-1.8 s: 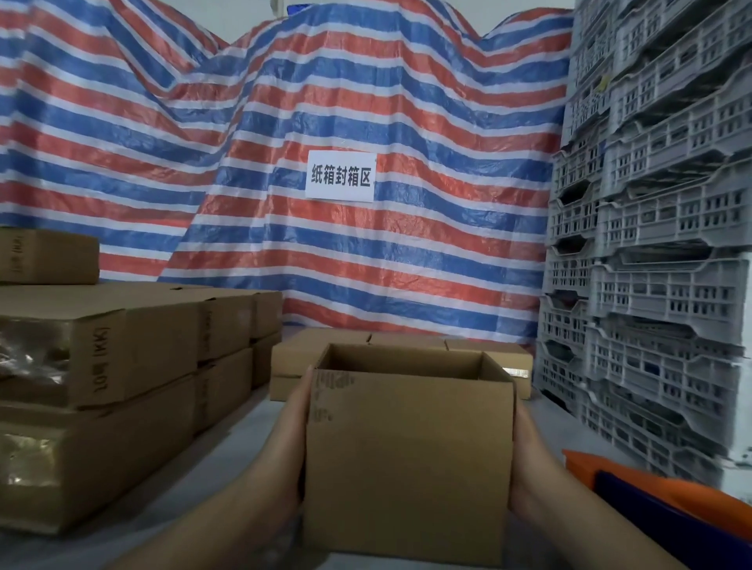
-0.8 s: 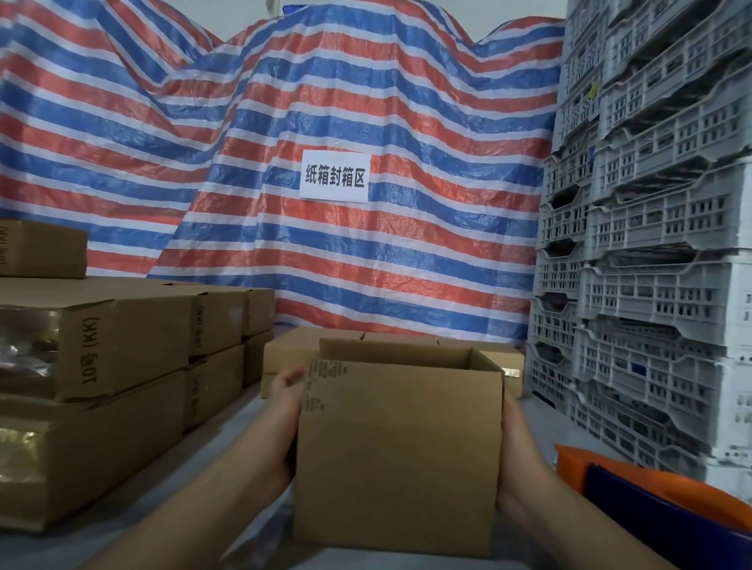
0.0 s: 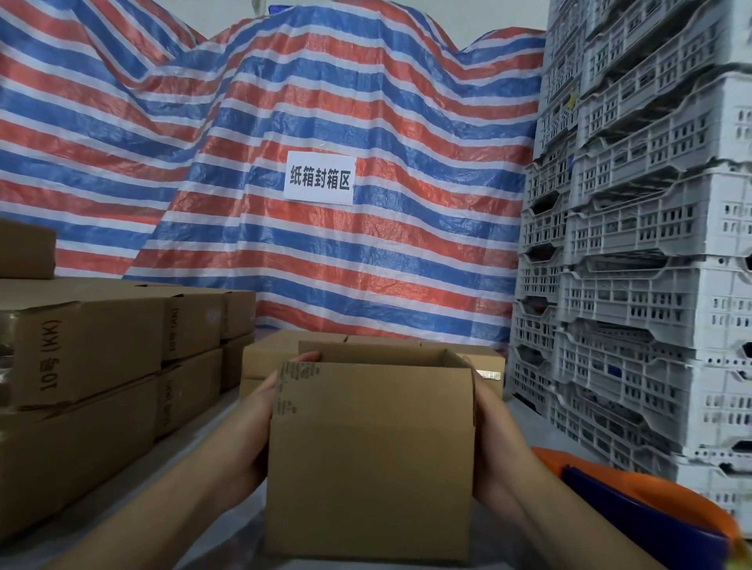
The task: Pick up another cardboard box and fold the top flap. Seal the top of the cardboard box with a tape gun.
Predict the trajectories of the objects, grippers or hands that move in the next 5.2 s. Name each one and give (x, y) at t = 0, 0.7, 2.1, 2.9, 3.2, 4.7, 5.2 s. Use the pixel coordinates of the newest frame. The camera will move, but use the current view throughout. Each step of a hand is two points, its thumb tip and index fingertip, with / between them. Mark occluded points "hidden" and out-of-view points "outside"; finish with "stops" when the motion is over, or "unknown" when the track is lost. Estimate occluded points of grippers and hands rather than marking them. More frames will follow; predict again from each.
brown cardboard box: (371, 452) (372, 456) (377, 465) (377, 474) (379, 486) (385, 486) (380, 470)
orange and blue tape gun: (640, 511) (640, 511) (640, 511) (640, 511) (640, 511) (586, 445) (375, 318)
left hand: (314, 370)/(329, 372) (311, 364)/(336, 399) (317, 392)/(309, 352) (321, 374)/(335, 372) (441, 445)/(427, 377) (434, 398)/(414, 403) (318, 310)/(363, 354)
right hand: (461, 354)/(418, 379) (431, 386)/(412, 409) (431, 407)/(411, 392) (433, 398)/(416, 391) (432, 399)/(418, 389) (555, 390)/(601, 449) (408, 266)/(402, 310)

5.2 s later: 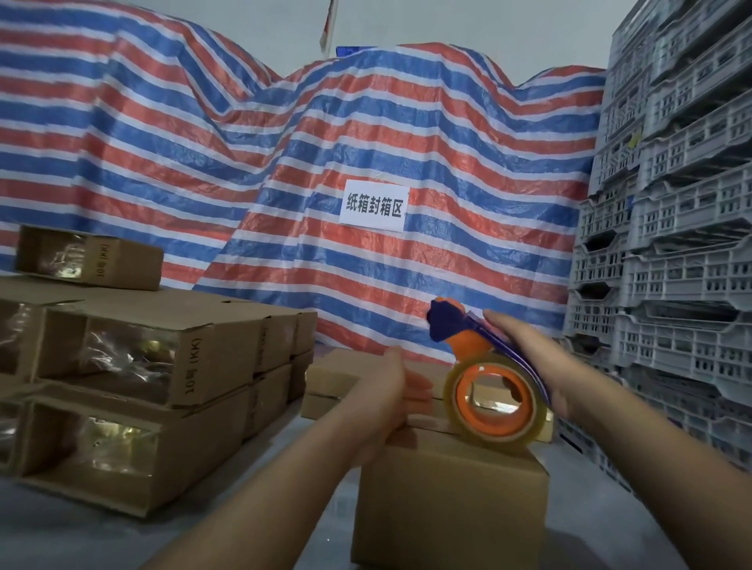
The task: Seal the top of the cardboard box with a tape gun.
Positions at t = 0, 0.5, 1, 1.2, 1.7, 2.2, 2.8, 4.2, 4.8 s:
orange and blue tape gun: (488, 376) (460, 379) (472, 380) (496, 387) (481, 400) (469, 403) (467, 403) (597, 431) (606, 441)
left hand: (400, 346)/(436, 388) (397, 327)/(414, 361) (396, 370)/(406, 361) (376, 384)/(389, 372) (346, 401)/(349, 414) (353, 429)/(356, 442) (333, 416)/(332, 434) (379, 416)/(375, 434) (468, 429)/(454, 425)
right hand: (481, 314)/(473, 352) (444, 314)/(442, 352) (440, 323)/(444, 352) (457, 334)/(463, 363) (423, 343)/(438, 369) (412, 351)/(432, 371) (414, 370)/(415, 376) (510, 378)/(537, 395) (511, 378)/(544, 406)

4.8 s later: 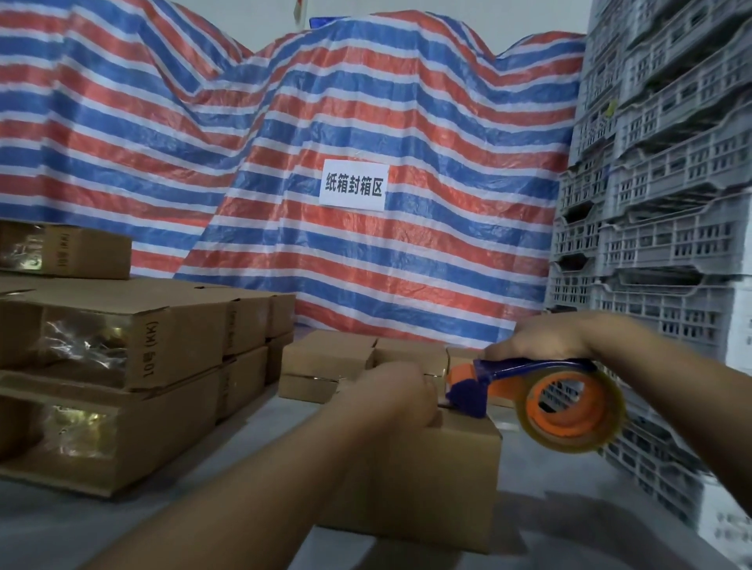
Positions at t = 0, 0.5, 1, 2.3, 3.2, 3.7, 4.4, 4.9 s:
brown cardboard box: (417, 472) (414, 475) (409, 473) (414, 474) (409, 464) (418, 434) (425, 407) (412, 382)
orange and blue tape gun: (543, 400) (550, 402) (659, 429) (669, 516) (669, 516) (669, 516) (669, 516) hidden
left hand: (429, 398)/(418, 395) (437, 405)/(431, 401) (447, 391)/(427, 384) (483, 405)/(477, 394) (350, 407)/(328, 366) (384, 378)/(380, 393) (423, 408)/(419, 368) (407, 383)/(394, 356)
right hand: (470, 347)/(503, 373) (477, 349)/(517, 379) (547, 386)/(571, 407) (550, 327)/(520, 322) (468, 468)/(486, 401) (471, 384)/(467, 420) (456, 419)/(464, 399) (437, 388)/(446, 377)

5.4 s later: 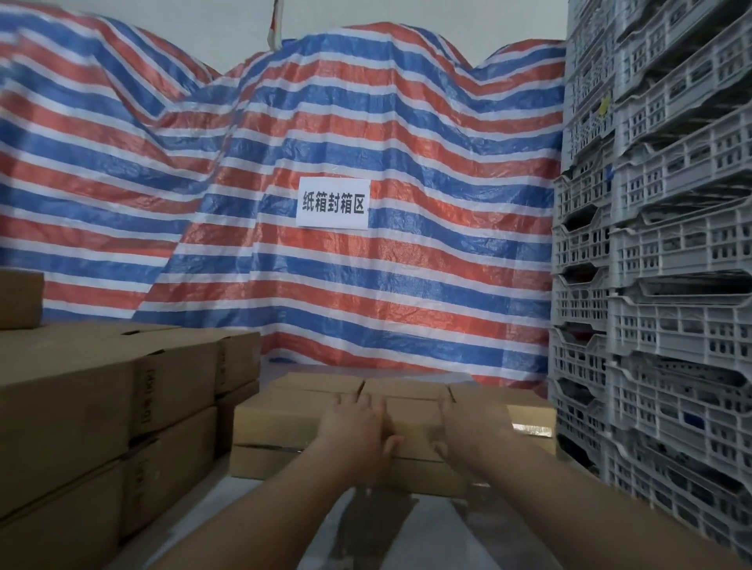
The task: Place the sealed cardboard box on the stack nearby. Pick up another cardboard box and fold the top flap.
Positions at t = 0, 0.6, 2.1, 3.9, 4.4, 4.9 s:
brown cardboard box: (409, 444) (404, 414) stops
brown cardboard box: (20, 299) (20, 299) (32, 305) (388, 530) (408, 509) (426, 489)
left hand: (397, 436)/(381, 402) (212, 375)/(280, 315) outside unknown
right hand: (437, 433)/(443, 394) (308, 387)/(342, 418) outside (495, 420)/(443, 470) unknown

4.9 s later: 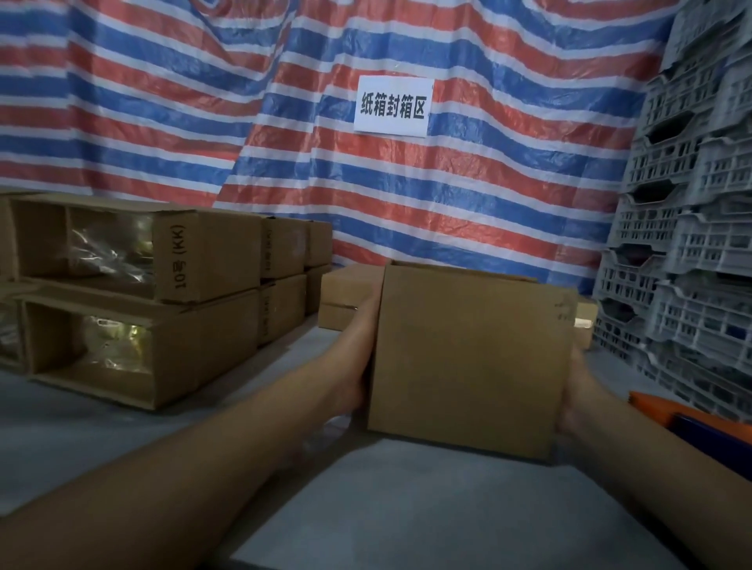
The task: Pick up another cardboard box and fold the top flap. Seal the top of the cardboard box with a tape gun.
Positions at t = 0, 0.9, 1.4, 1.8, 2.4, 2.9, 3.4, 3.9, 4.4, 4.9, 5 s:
brown cardboard box: (470, 358) (471, 358) (466, 361) (464, 360) (469, 360) (462, 364) (460, 364) (460, 377) (468, 376) (479, 381) (478, 383)
left hand: (397, 290)/(423, 332) (389, 260)/(427, 298) (403, 296)/(420, 302) (398, 303)/(413, 320) (387, 263)/(415, 287) (409, 283)/(405, 295) (401, 297)/(405, 286) (395, 295)/(408, 276) (487, 277)/(465, 286) (541, 354)/(507, 305) (540, 353)/(506, 305)
right hand: (532, 312)/(519, 340) (555, 281)/(504, 295) (547, 290)/(506, 313) (568, 287)/(494, 311) (516, 301)/(505, 321) (522, 299)/(502, 315) (515, 313)/(494, 313) (514, 309)/(502, 305) (512, 313)/(499, 311) (558, 291)/(560, 316) (598, 307)/(620, 331)

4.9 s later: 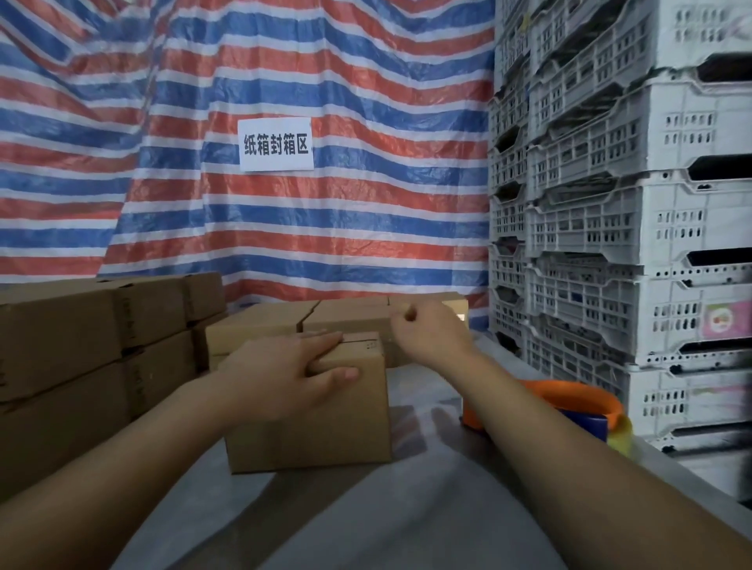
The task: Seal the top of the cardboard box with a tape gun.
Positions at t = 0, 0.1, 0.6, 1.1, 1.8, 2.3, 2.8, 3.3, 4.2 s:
orange and blue tape gun: (570, 414) (570, 414) (526, 416) (394, 269) (288, 292) (289, 293) (311, 300) (287, 310) (291, 314)
brown cardboard box: (309, 405) (308, 408) (310, 407) (300, 408) (291, 407) stops
left hand: (354, 369)/(349, 327) (354, 369)/(349, 327) (358, 366)/(339, 333) (297, 287)/(307, 309) (243, 275)/(266, 292) (255, 315)/(263, 303) (244, 327)/(251, 308) (222, 334)/(225, 338) (243, 364)/(245, 387)
right hand: (389, 306)/(395, 326) (419, 313)/(439, 329) (489, 393)/(535, 402) (414, 193)/(401, 247) (296, 241)/(310, 271) (287, 244)/(311, 277) (301, 258)/(331, 286) (276, 272)/(298, 295) (279, 289)/(287, 298)

